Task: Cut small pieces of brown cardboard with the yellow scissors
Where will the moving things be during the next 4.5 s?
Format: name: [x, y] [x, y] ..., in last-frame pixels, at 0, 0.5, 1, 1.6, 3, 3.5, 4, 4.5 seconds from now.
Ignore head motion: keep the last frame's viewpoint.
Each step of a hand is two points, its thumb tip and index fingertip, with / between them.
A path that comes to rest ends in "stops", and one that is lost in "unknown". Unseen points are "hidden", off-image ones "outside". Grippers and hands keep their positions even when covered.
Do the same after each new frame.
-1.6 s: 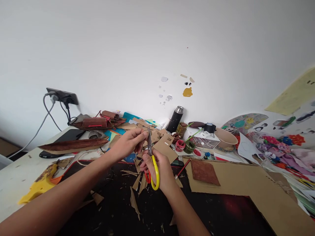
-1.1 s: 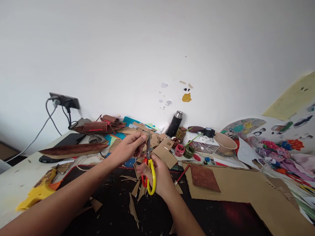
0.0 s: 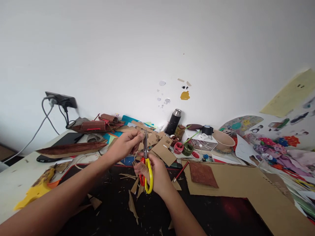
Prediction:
scissors with yellow and red handles: [146, 161] [146, 162] [150, 161] [151, 160] [151, 161] [148, 162] [156, 157] [159, 156]
small brown cardboard piece: [144, 134] [144, 136] [145, 138] [146, 138] [146, 139] [142, 139] [147, 145] [152, 149]
left hand: [146, 135]/[138, 145] [147, 134]/[139, 144] [148, 137]/[140, 146] [149, 137]/[141, 147] [149, 139]/[140, 148] [146, 139]/[135, 145] [149, 141]/[140, 150] [154, 149]/[146, 157]
right hand: [135, 163]/[137, 156] [133, 169]/[135, 155] [139, 157]/[137, 156] [141, 156]/[140, 156] [141, 157]/[144, 165] [138, 159]/[144, 167] [148, 150]/[148, 159] [149, 150]/[151, 155]

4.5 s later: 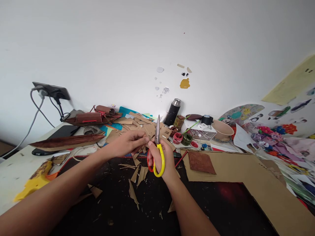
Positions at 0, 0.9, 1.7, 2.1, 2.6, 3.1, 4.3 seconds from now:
scissors with yellow and red handles: [158, 146] [152, 148] [147, 150] [146, 151] [149, 151] stops
small brown cardboard piece: [150, 140] [142, 125] [140, 123] [139, 123] [140, 125] [142, 128] [144, 130]
left hand: [153, 139]/[144, 147] [144, 124]/[139, 130] [142, 122]/[135, 128] [141, 121]/[134, 126] [142, 124]/[136, 129] [145, 128]/[139, 132] [147, 131]/[141, 134]
right hand: [147, 141]/[149, 145] [144, 143]/[141, 144] [139, 152]/[136, 144] [142, 157]/[135, 143] [140, 146]/[138, 147] [137, 149]/[138, 149] [139, 146]/[141, 152]

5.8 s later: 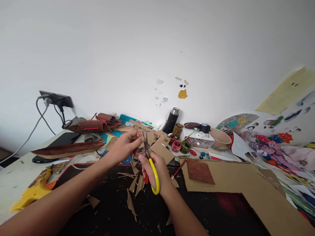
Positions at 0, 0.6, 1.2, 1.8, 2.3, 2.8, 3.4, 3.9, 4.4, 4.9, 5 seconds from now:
scissors with yellow and red handles: [149, 160] [149, 161] [150, 160] [149, 160] [148, 160] [153, 158] [159, 155] [152, 156] [148, 160] stops
small brown cardboard piece: [144, 137] [144, 138] [145, 137] [144, 138] [143, 136] [147, 143] [149, 148] [143, 135] [144, 137] stops
left hand: [148, 140]/[141, 142] [147, 138]/[141, 142] [149, 138]/[142, 145] [150, 141]/[142, 145] [148, 138]/[140, 145] [148, 141]/[142, 148] [150, 146]/[144, 152] [146, 135]/[140, 140] [146, 138]/[140, 141] stops

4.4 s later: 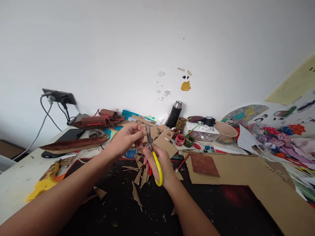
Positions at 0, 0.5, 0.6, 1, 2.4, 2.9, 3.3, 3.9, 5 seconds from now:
scissors with yellow and red handles: [152, 153] [152, 154] [152, 154] [152, 154] [153, 154] [156, 151] [163, 147] [164, 147] [173, 142]
small brown cardboard piece: [147, 130] [146, 131] [146, 131] [146, 132] [146, 132] [147, 134] [152, 141] [152, 141] hidden
left hand: [149, 131]/[143, 135] [148, 133]/[143, 136] [148, 133]/[143, 136] [149, 133]/[143, 137] [149, 134]/[143, 137] [149, 133]/[144, 136] [155, 142]/[151, 142] [152, 145]/[155, 140] [154, 169]/[155, 167]
right hand: [143, 148]/[142, 152] [140, 149]/[143, 155] [140, 149]/[142, 155] [140, 150]/[143, 156] [141, 149]/[146, 158] [148, 143]/[147, 153] [154, 139]/[155, 148] [154, 139]/[155, 146] [168, 133]/[163, 140]

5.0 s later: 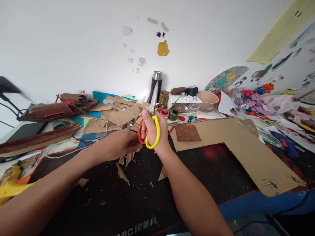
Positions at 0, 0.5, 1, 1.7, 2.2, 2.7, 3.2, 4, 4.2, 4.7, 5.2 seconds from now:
scissors with yellow and red handles: [152, 117] [156, 114] [157, 114] [150, 119] [144, 123] [146, 121] [141, 127] [133, 130] [128, 131] [132, 131] [133, 133]
small brown cardboard piece: hidden hidden hidden hidden [123, 116] [120, 111] [124, 129] [111, 105] [111, 104] [112, 103] [119, 110]
left hand: [139, 147]/[140, 146] [148, 143]/[148, 144] [159, 149]/[161, 145] [157, 147]/[161, 147] [118, 117]/[122, 115] [116, 117]/[123, 108] [126, 129]/[122, 135] [110, 102]/[105, 108] [109, 101]/[104, 108] [108, 100]/[106, 108] [120, 109]/[119, 119]
right hand: [143, 107]/[141, 117] [147, 106]/[145, 115] [149, 105]/[145, 114] [139, 110]/[139, 120] [134, 112]/[133, 124] [134, 114]/[137, 125] [127, 121]/[132, 125] [119, 125]/[119, 128] [115, 136]/[116, 129] [119, 126]/[119, 131] [118, 129]/[119, 133]

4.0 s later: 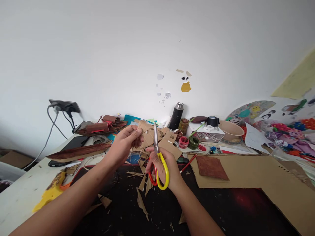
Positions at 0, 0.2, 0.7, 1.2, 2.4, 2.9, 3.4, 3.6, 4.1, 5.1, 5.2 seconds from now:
small brown cardboard piece: [144, 131] [144, 131] [145, 130] [150, 137] stops
left hand: [145, 130]/[139, 133] [145, 129]/[138, 132] [144, 128]/[140, 133] [153, 136]/[148, 144] [153, 136]/[147, 143] [153, 137]/[147, 144] [154, 140]/[147, 144] stops
right hand: [150, 150]/[145, 151] [147, 160]/[142, 151] [148, 150]/[144, 154] [147, 152]/[144, 156] [144, 154]/[149, 159] unknown

